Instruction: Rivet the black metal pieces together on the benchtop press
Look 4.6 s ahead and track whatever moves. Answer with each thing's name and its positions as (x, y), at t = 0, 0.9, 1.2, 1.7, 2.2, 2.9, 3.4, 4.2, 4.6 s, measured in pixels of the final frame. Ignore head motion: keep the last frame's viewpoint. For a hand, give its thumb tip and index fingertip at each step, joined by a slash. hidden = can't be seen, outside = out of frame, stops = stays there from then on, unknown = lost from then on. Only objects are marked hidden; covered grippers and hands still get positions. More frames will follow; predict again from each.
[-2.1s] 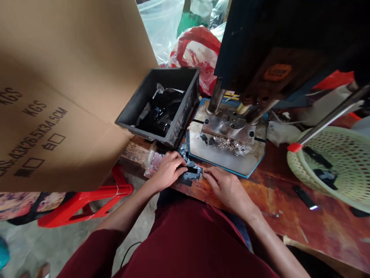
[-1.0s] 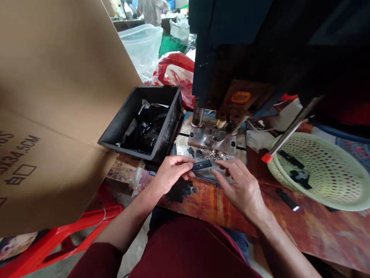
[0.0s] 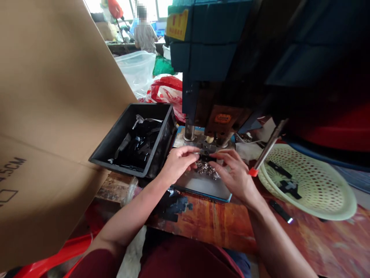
flat black metal strip: (206, 158) (205, 146) stops
left hand: (199, 159)/(201, 157) (200, 145)/(202, 143) (200, 146)/(204, 145) (191, 179)/(193, 171) (194, 191)/(193, 176) (194, 191)/(196, 182) (190, 191)/(194, 185) (188, 179)/(190, 180) (191, 180)/(192, 173)
right hand: (211, 166)/(209, 159) (212, 149)/(208, 147) (212, 151)/(206, 146) (231, 184)/(225, 177) (226, 192)/(221, 185) (223, 188)/(224, 177) (220, 194)/(221, 185) (222, 193)/(222, 185) (212, 198)/(210, 188)

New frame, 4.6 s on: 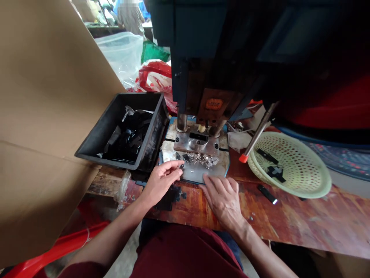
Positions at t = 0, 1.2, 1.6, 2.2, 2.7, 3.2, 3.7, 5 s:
small dark metal clip: (182, 166) (172, 169) (173, 167) (174, 166) (176, 167) (176, 167) (178, 167) (193, 135)
left hand: (183, 169)/(185, 163) (172, 163)/(171, 163) (173, 162)/(173, 162) (173, 162)/(172, 162) (175, 163)/(174, 164) (175, 163)/(174, 164) (177, 161)/(177, 161) (192, 137)/(195, 134)
right hand: (204, 185)/(202, 176) (207, 172)/(203, 169) (203, 135)/(202, 136) (200, 141)/(197, 138) (199, 144)/(197, 138) (198, 143)/(197, 137) (201, 146)/(199, 141) (214, 142)/(210, 146)

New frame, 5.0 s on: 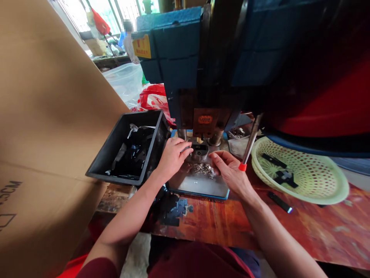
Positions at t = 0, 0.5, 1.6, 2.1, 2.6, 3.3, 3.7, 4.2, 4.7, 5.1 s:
flat black metal strip: (199, 147) (199, 147) (199, 147) (199, 147) (199, 147) (200, 165) (228, 167) (268, 170) hidden hidden
left hand: (192, 149)/(195, 146) (192, 148)/(195, 144) (193, 151)/(197, 149) (191, 149)/(196, 146) (182, 161)/(185, 158) (189, 168)/(192, 169) (199, 187)/(199, 197) (189, 183)/(191, 182) (190, 172)/(187, 168) (184, 167)/(184, 169)
right hand: (212, 153)/(210, 157) (212, 161)/(210, 166) (213, 165)/(211, 168) (240, 156)/(228, 162) (249, 158)/(237, 160) (203, 162)/(207, 163) (197, 192)/(194, 187) (253, 170)/(256, 163) (210, 177)/(210, 178) (210, 170)/(209, 173)

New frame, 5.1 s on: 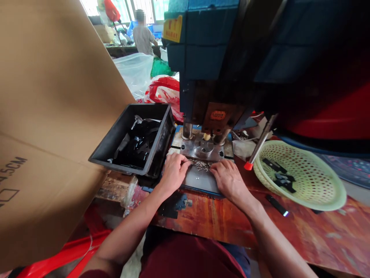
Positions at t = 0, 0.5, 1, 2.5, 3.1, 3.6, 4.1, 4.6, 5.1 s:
flat black metal strip: hidden hidden hidden (193, 177) (195, 180) (201, 174) (201, 172) (200, 169) (202, 164)
left hand: (188, 162)/(187, 164) (184, 162)/(184, 163) (182, 159)/(186, 157) (193, 174)/(192, 176) (199, 178)/(201, 176) (194, 172)/(194, 174) (196, 170)/(195, 172) (195, 169)/(195, 166) (195, 164)/(195, 160)
right hand: (213, 167)/(211, 170) (204, 141)/(203, 143) (211, 140)/(210, 141) (201, 177)/(202, 184) (204, 178)/(202, 180) (214, 166)/(207, 169) (210, 170)/(205, 173) (212, 176)/(206, 171) (208, 168)/(205, 161)

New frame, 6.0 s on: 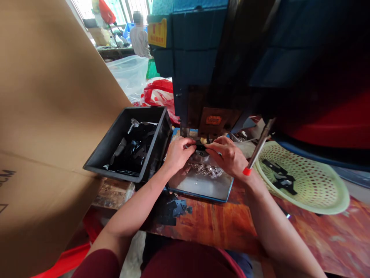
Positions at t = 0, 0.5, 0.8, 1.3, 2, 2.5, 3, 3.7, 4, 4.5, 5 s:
left hand: (195, 146)/(197, 144) (195, 147)/(199, 147) (193, 148)/(198, 145) (194, 151)/(198, 149) (198, 151)/(199, 151) (197, 152)/(198, 148) (197, 153)/(197, 149) (198, 154)/(200, 147) (198, 152)/(200, 146) (196, 151)/(197, 146) (195, 151)/(196, 152)
right hand: (208, 149)/(204, 147) (207, 152)/(205, 151) (209, 151)/(204, 142) (205, 155)/(201, 147) (204, 158)/(202, 148) (204, 158)/(201, 148) (206, 155)/(203, 146) (204, 158)/(200, 148) (209, 151)/(205, 145) (209, 152)/(212, 151) (207, 157)/(205, 151)

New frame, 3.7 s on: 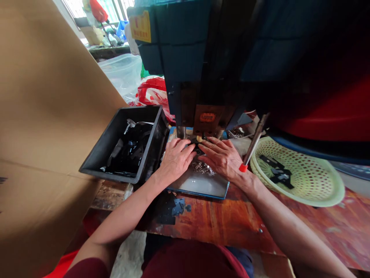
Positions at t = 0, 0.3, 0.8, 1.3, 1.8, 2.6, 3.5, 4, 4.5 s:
left hand: (195, 153)/(196, 145) (194, 151)/(197, 144) (192, 149)/(194, 145) (191, 149)/(193, 151) (193, 148)/(194, 149) stops
right hand: (200, 156)/(197, 146) (205, 149)/(201, 143) (206, 150)/(208, 149) (203, 155)/(202, 149) (203, 155)/(200, 150) (202, 147)/(201, 144) (201, 149)/(202, 148) (202, 152)/(200, 146) (202, 147)/(203, 145)

